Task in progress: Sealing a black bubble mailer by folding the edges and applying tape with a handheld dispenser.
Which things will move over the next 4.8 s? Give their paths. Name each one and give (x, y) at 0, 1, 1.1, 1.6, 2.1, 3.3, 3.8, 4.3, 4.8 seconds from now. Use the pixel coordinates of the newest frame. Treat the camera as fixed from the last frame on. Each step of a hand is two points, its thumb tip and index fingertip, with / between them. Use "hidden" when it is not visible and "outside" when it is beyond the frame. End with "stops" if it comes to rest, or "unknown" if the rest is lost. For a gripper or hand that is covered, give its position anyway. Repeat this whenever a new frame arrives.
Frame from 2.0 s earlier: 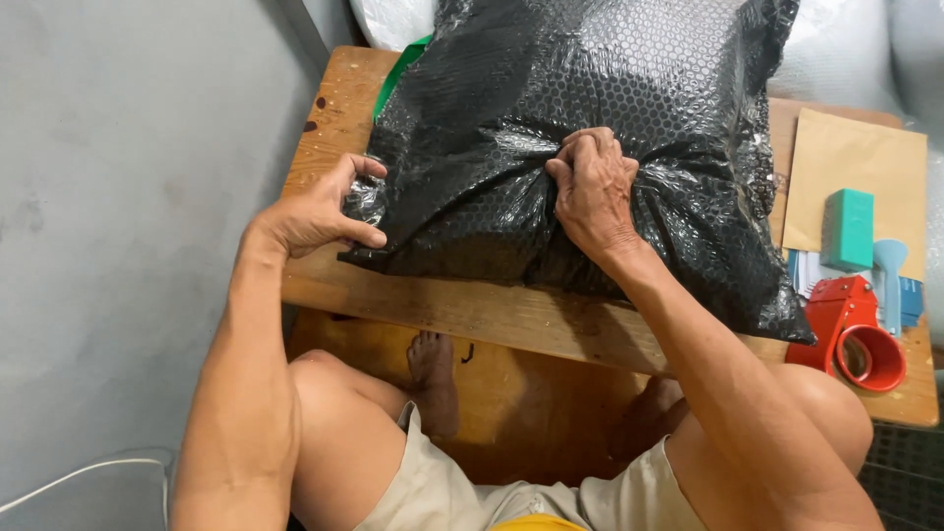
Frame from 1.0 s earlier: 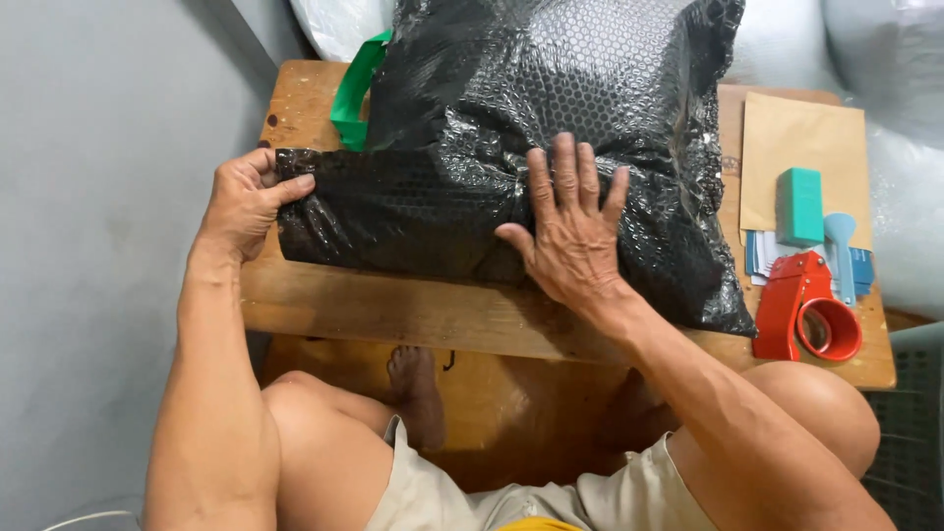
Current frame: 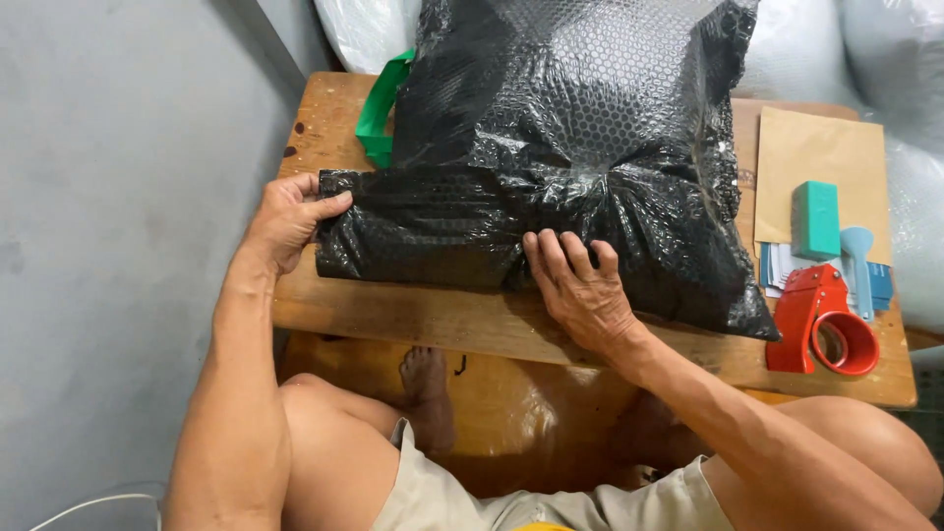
black bubble mailer: (558, 155) (549, 149) (547, 147) (550, 153) (556, 143) (541, 149) (541, 154) (518, 148) (522, 146)
red tape dispenser: (820, 322) (820, 322) (820, 322) (820, 322) (820, 322) (820, 322) (820, 322) (793, 323) (799, 316)
left hand: (353, 194)/(338, 195) (355, 197)/(348, 207) (357, 203)/(352, 207) (342, 195)/(344, 182) (317, 202)/(319, 178) (346, 187)/(335, 189) (347, 185)/(340, 189) (323, 187)/(322, 182) (332, 199)/(329, 202)
right hand: (552, 268)/(527, 236) (396, 194)/(402, 161) (379, 204)/(397, 183) (357, 203)/(357, 200) (369, 181)/(375, 178) (433, 253)/(437, 188) (463, 246)/(457, 175) (814, 299)/(833, 311) (818, 321)/(818, 339)

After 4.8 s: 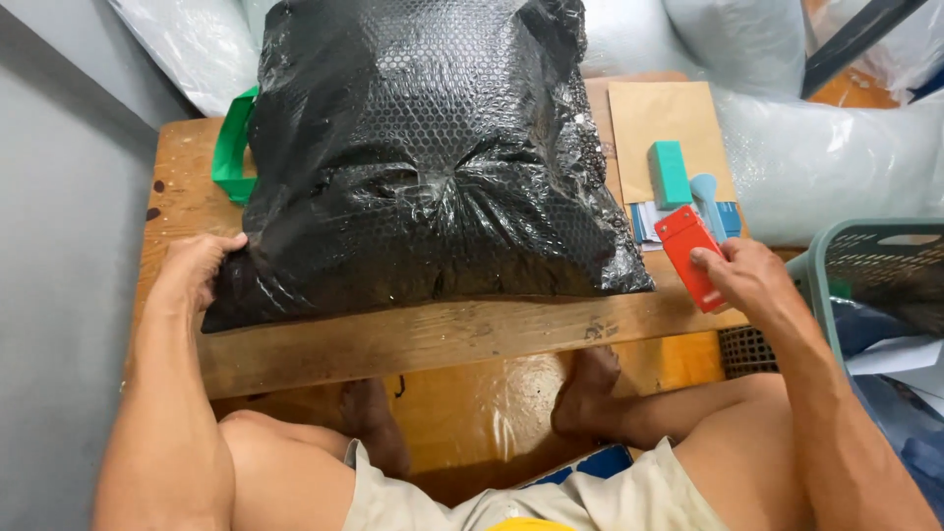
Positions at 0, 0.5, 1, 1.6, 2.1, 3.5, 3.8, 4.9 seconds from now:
red tape dispenser: (693, 258) (608, 235) (536, 271) (508, 274) (519, 303) (720, 254) (706, 272) (687, 286)
piece of clear tape: hidden hidden hidden hidden hidden (589, 223) (532, 225) (432, 211)
left hand: (237, 241)/(235, 245) (409, 179)/(469, 191) (420, 177)/(485, 181) (465, 205)/(457, 188) (476, 230)/(466, 197) (589, 263)/(571, 187) (446, 203)/(511, 188) (438, 237)/(393, 148)
right hand: (703, 258)/(708, 274) (646, 247)/(612, 219) (557, 279)/(561, 293) (530, 284)/(536, 296) (511, 332)/(532, 316) (705, 271)/(736, 269) (691, 291)/(725, 293) (471, 223)/(476, 225)

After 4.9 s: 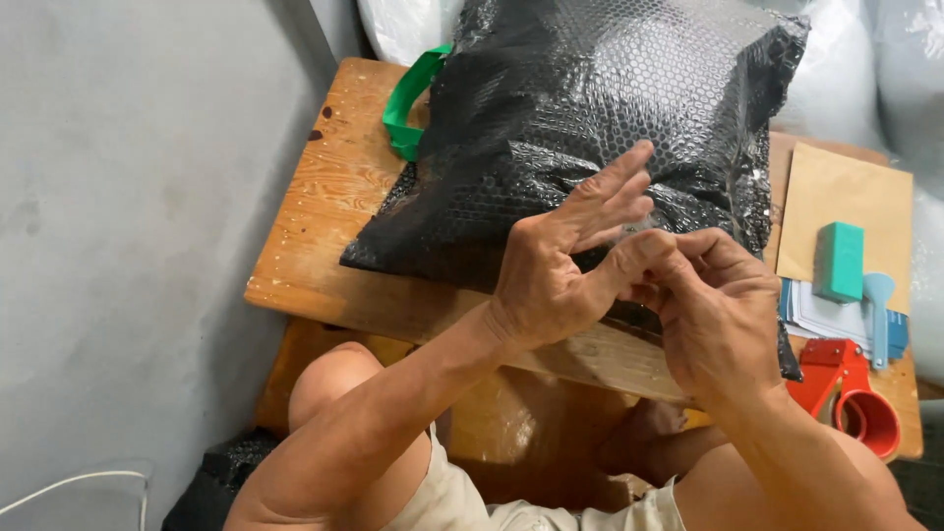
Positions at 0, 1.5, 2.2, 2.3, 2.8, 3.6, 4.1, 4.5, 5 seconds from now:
black bubble mailer: (597, 148) (603, 149) (592, 149) (584, 147) stops
piece of clear tape: (643, 229) (394, 116) (363, 112) (354, 96) (361, 83) (377, 82) (421, 69) (459, 112) (409, 137)
left hand: (660, 260)/(643, 155) (436, 162)/(425, 174) (376, 135)/(368, 123) (369, 144)/(377, 130) (326, 110)/(370, 123) (372, 153)/(377, 140) (375, 159)/(359, 142) (379, 155)/(351, 140) (372, 146)/(360, 140)
right hand: (670, 253)/(672, 256) (430, 185)/(414, 109) (398, 181)/(375, 110) (397, 162)/(366, 91) (396, 149)/(373, 83) (407, 146)/(389, 83) (445, 128)/(440, 77) (481, 136)/(478, 119) (418, 125)/(430, 132)

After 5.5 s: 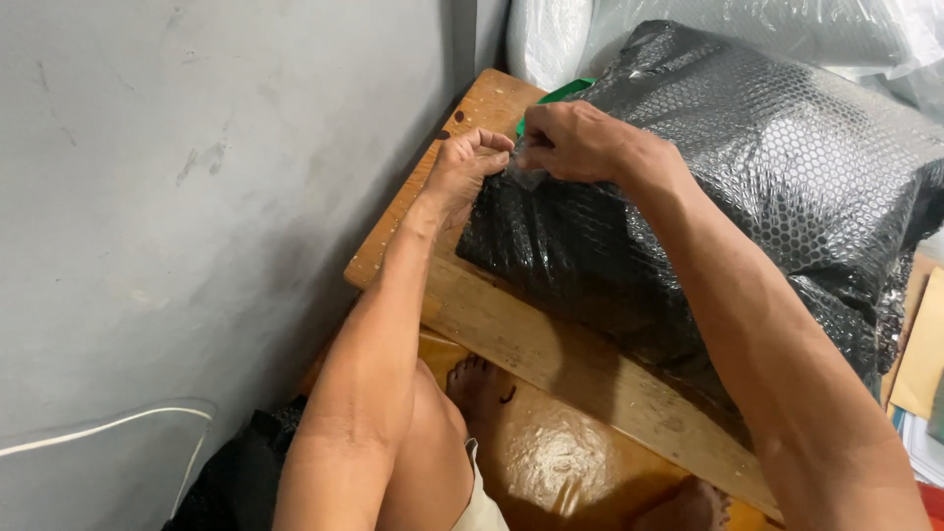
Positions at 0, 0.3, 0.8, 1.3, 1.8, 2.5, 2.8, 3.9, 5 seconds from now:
piece of clear tape: (527, 170) (521, 165) (516, 155) (524, 146) (523, 148) (527, 161) (521, 147) (502, 158) (512, 160)
left hand: (507, 160)/(507, 149) (505, 155)/(499, 144) (511, 153)/(504, 145) (512, 154)/(497, 144) (516, 148)/(492, 140) (522, 142)/(502, 141) (515, 133)/(507, 136) (495, 162)/(497, 132) (518, 142)/(501, 145)
right hand: (528, 165)/(538, 152) (519, 165)/(532, 152) (520, 171)/(529, 152) (522, 172)/(535, 136) (491, 227)/(528, 153) (493, 230)/(546, 169) (498, 231)/(538, 155) (494, 228)/(505, 158) (520, 250)/(580, 179)

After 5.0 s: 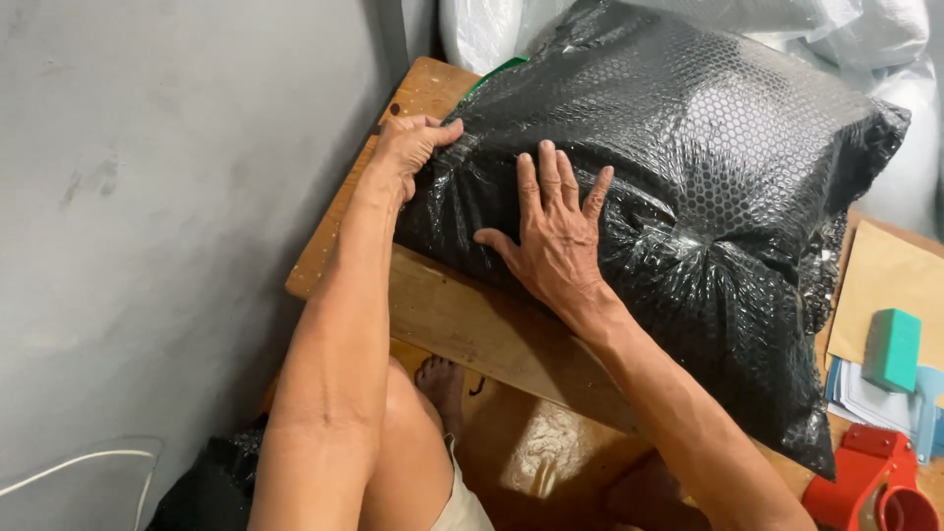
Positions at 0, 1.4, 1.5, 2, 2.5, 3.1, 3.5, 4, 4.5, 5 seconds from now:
black bubble mailer: (649, 184) (710, 224) (704, 218) (676, 199) (687, 209) (708, 216) (701, 214) (708, 221) (708, 218) (696, 213)
left hand: (464, 126)/(448, 131) (808, 324)/(834, 295) (799, 337)/(826, 301) (798, 340)/(801, 329) (817, 345)/(831, 329) (828, 349)/(855, 326) (824, 349)/(861, 320) (843, 296)/(841, 215) (792, 301)/(786, 226) (794, 325)/(789, 224)
right hand: (475, 235)/(526, 158) (823, 356)/(823, 320) (829, 359)/(826, 332) (811, 312)/(789, 315) (805, 311)/(811, 308) (884, 322)/(865, 325) (886, 338)/(873, 332) (867, 345)/(865, 331) (858, 343)/(857, 339) (864, 331)/(851, 331)

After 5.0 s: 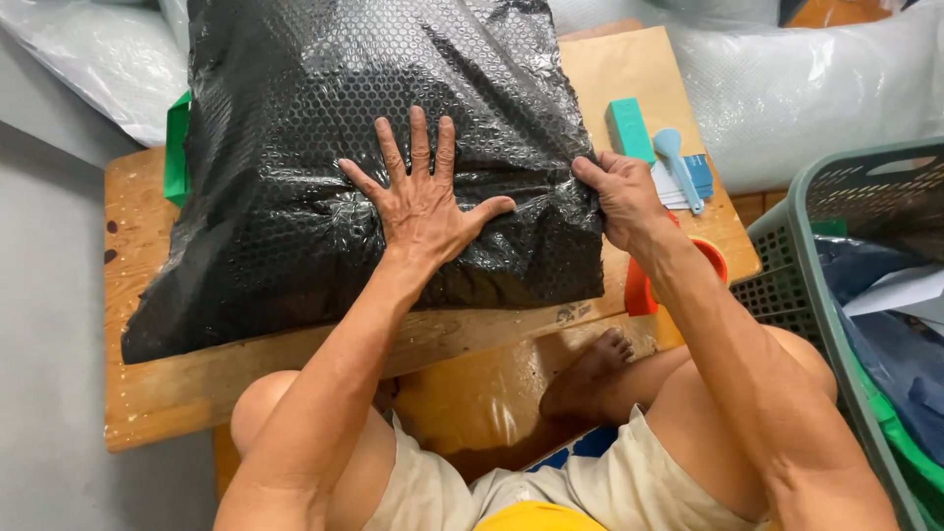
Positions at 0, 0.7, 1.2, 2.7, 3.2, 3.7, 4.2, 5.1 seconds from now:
black bubble mailer: (376, 162) (367, 163) (369, 151) (367, 157) (357, 160) (354, 175) (390, 179) (390, 179)
red tape dispenser: (661, 276) (661, 276) (661, 276) (661, 276) (657, 244) (693, 287) (605, 416) (564, 410)
left hand: (509, 200)/(446, 121) (511, 203)/(445, 120) (475, 190)/(395, 117) (478, 195)/(404, 119) (488, 190)/(405, 107) (588, 284)/(570, 209) (545, 328)/(577, 332) (545, 351)/(550, 336)
right hand: (580, 158)/(577, 163) (551, 202)/(563, 181) (557, 192)/(564, 176) (587, 143)/(576, 153) (617, 259)/(671, 251) (698, 299)/(688, 286) (623, 431)/(608, 412) (549, 449)/(573, 429)

